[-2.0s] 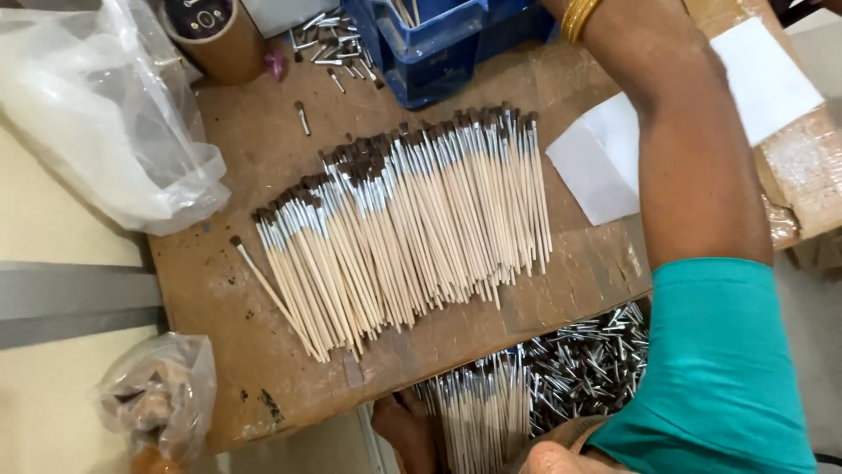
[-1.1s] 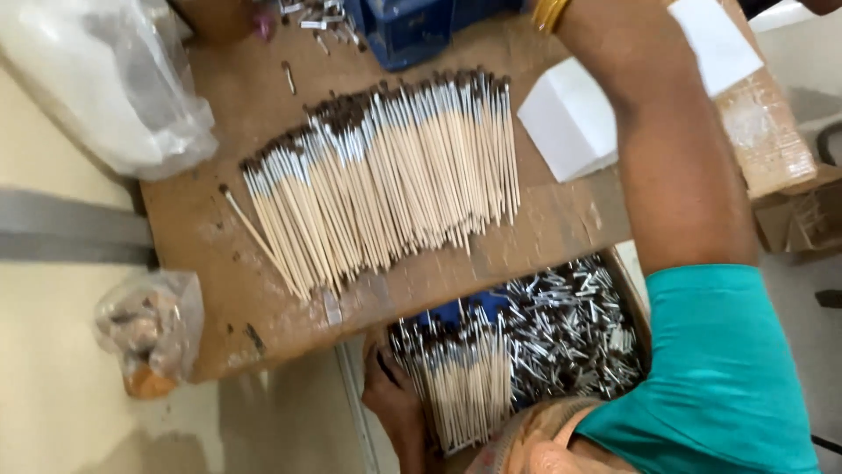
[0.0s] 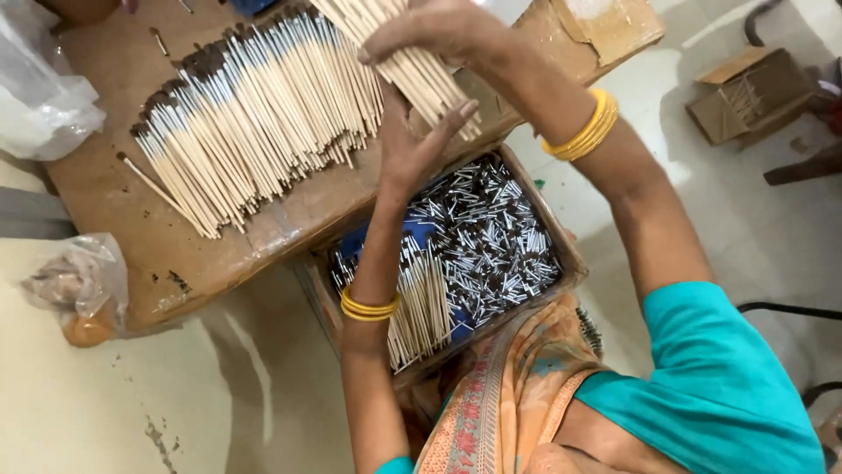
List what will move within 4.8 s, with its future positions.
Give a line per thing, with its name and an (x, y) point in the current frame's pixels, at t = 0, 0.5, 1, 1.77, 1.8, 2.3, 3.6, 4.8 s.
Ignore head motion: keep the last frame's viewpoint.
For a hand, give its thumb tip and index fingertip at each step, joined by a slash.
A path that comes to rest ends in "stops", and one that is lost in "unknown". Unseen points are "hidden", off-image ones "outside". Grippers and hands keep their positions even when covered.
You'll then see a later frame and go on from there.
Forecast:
bundle of plain wooden sticks: (401, 55) (425, 35) (399, 64) (419, 108) (419, 109) (404, 138) (432, 308) (430, 309)
left hand: (467, 114)/(401, 57) (472, 113)/(406, 45) (461, 94)/(399, 54) (471, 139)/(441, 68) (471, 138)/(444, 74) (436, 148)/(400, 123) (453, 313)/(443, 294) (451, 310)/(434, 290)
right hand: (367, 58)/(369, 45) (410, 79)/(412, 25) (391, 117)/(393, 65) (428, 154)/(407, 85) (425, 157)/(406, 86) (429, 194)/(412, 142) (452, 301)/(449, 293) (460, 273)/(458, 280)

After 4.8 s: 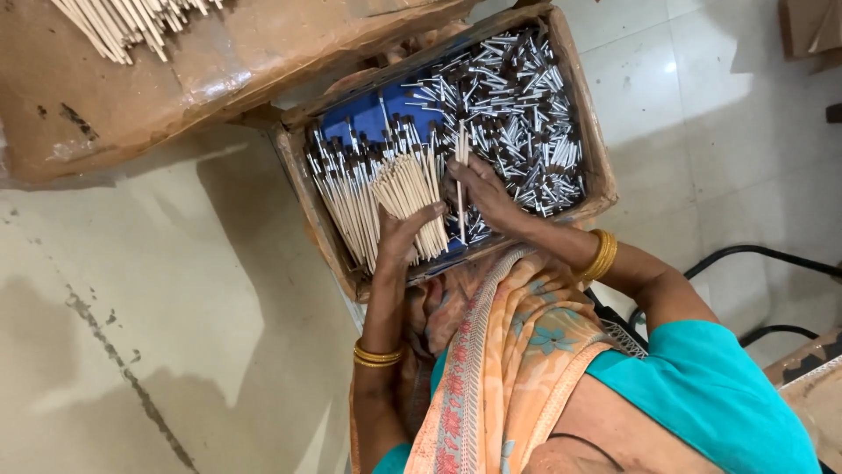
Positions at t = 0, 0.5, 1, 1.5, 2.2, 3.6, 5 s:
bundle of plain wooden sticks: (460, 178) (462, 180) (470, 230) (470, 172) (476, 235) (463, 244) (464, 181)
right hand: (455, 166)/(451, 174) (466, 168)/(461, 166) (462, 214)/(436, 212) (454, 178)/(451, 178) (456, 225)/(440, 223) (465, 227)/(439, 223) (448, 202)/(444, 192)

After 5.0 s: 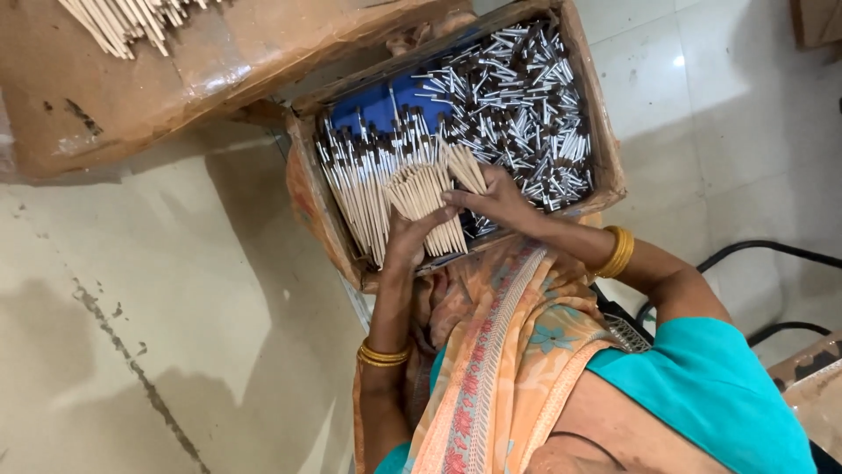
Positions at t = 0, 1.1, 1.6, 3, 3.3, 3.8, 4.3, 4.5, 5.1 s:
bundle of plain wooden sticks: (467, 175) (475, 223) (475, 224) (477, 177) (484, 229) (495, 170) (483, 183) (474, 181) (480, 230)
left hand: (449, 209)/(435, 184) (439, 207)/(430, 190) (439, 208)/(431, 192) (453, 207)/(444, 188) (444, 202)/(414, 197) (455, 210)/(429, 189) (456, 211)/(419, 203) stops
right hand: (451, 197)/(447, 187) (472, 218)/(445, 215) (473, 220)/(449, 216) (464, 192)/(471, 196) (471, 249)/(452, 221) (480, 176)/(476, 177) (461, 204)/(464, 187) (454, 199)/(457, 192) (470, 243)/(460, 212)

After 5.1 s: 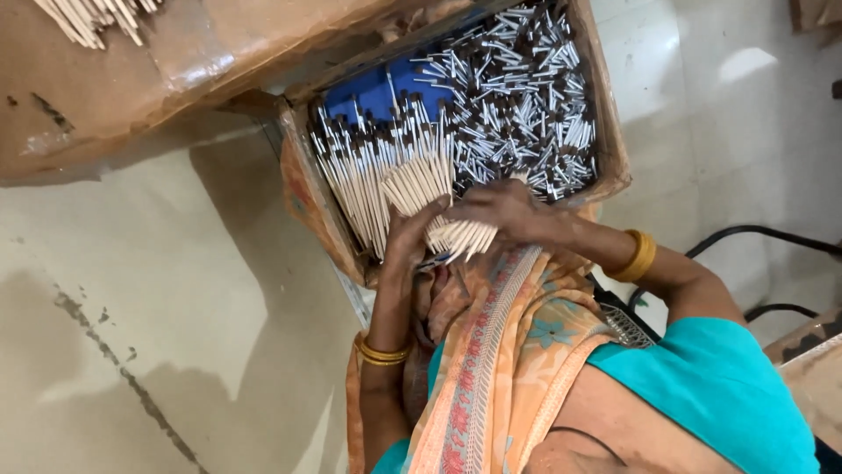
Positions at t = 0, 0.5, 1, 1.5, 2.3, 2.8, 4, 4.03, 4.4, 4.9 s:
bundle of plain wooden sticks: (478, 225) (469, 175) (492, 176) (484, 202) (482, 174) (491, 161) (474, 201) (476, 185) (486, 179) (470, 228)
left hand: (439, 203)/(411, 194) (450, 205)/(437, 182) (438, 204)/(433, 189) (447, 203)/(420, 192) (442, 204)/(435, 190) (439, 206)/(434, 191) (443, 208)/(439, 189) (444, 210)/(440, 188) (435, 215)/(438, 188) (439, 230)/(438, 195)
right hand: (468, 239)/(458, 206) (453, 187)/(455, 177) (484, 192)/(482, 175) (462, 234)/(459, 205) (462, 198)/(463, 188) (470, 169)/(472, 152) (454, 223)/(458, 207) (451, 221)/(462, 201) (475, 194)/(475, 175) (471, 234)/(446, 224)

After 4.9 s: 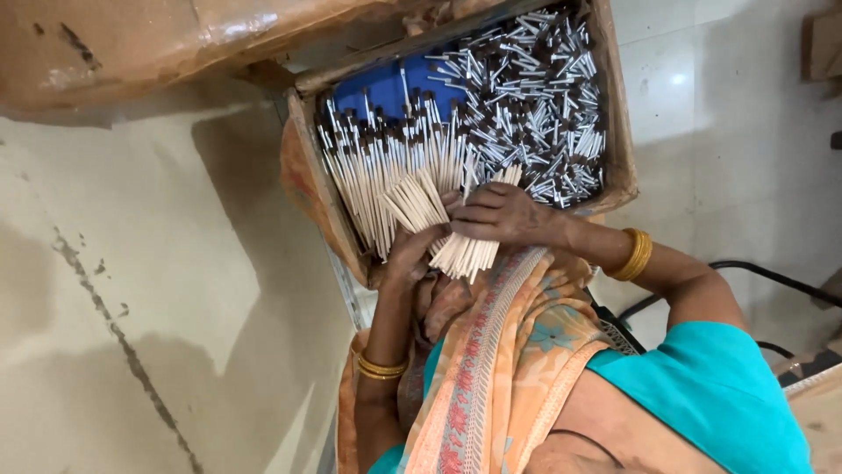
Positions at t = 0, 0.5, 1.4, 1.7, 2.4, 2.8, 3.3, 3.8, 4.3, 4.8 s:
bundle of plain wooden sticks: (479, 232) (484, 175) (474, 181) (467, 230) (489, 194) (476, 232) (480, 176) (483, 226) (464, 177) (504, 185)
left hand: (448, 232)/(449, 197) (448, 220)/(446, 197) (439, 224)/(439, 204) (432, 226)/(431, 210) (438, 219)/(447, 195) (442, 226)/(443, 194) (463, 215)/(460, 189) (454, 225)/(461, 182) (456, 219)/(430, 200) (453, 211)/(450, 178)
right hand: (478, 238)/(455, 226) (466, 198)/(466, 186) (459, 200)/(450, 178) (466, 226)/(446, 209) (480, 212)/(480, 190) (468, 221)/(456, 203) (465, 206)/(467, 183) (474, 218)/(462, 208) (452, 206)/(461, 181) (491, 209)/(493, 175)

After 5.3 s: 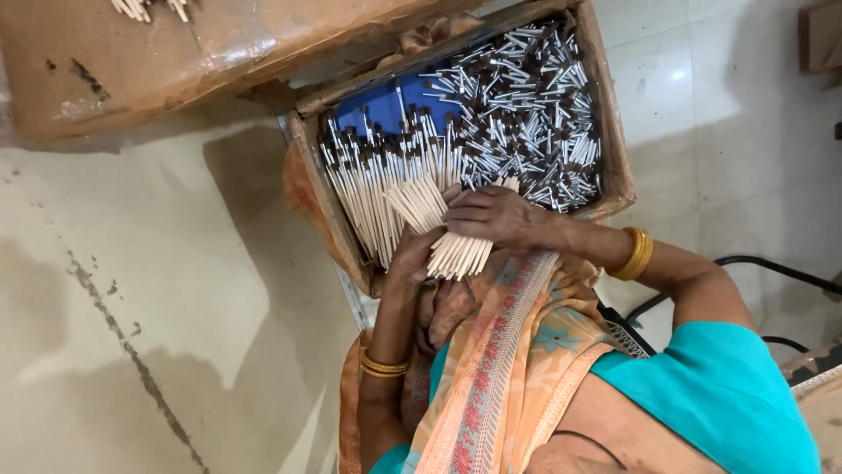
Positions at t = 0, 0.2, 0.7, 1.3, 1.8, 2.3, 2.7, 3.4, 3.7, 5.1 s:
bundle of plain wooden sticks: (421, 211) (421, 211) (425, 219) (425, 221) (419, 211) (428, 219) (421, 212) (429, 225) (423, 218) (435, 240)
bundle of plain wooden sticks: (471, 237) (471, 237) (494, 177) (490, 176) (472, 237) (465, 178) (467, 239) (466, 200) (471, 234) (488, 203)
left hand: (449, 224)/(453, 190) (449, 228)/(453, 191) (446, 227)/(453, 180) (444, 219)/(444, 181) (451, 223)/(458, 187) (445, 226)/(454, 219) (447, 219)/(456, 185) (446, 223)/(446, 189) (448, 228)/(462, 198) (452, 232)/(454, 206)
right hand: (470, 232)/(451, 215) (476, 237)/(450, 226) (468, 207)/(468, 180) (470, 203)/(470, 173) (472, 239)/(452, 222) (455, 209)/(473, 172) (462, 243)/(446, 220) (461, 209)/(467, 170) (472, 229)/(446, 214) (475, 239)/(483, 196)

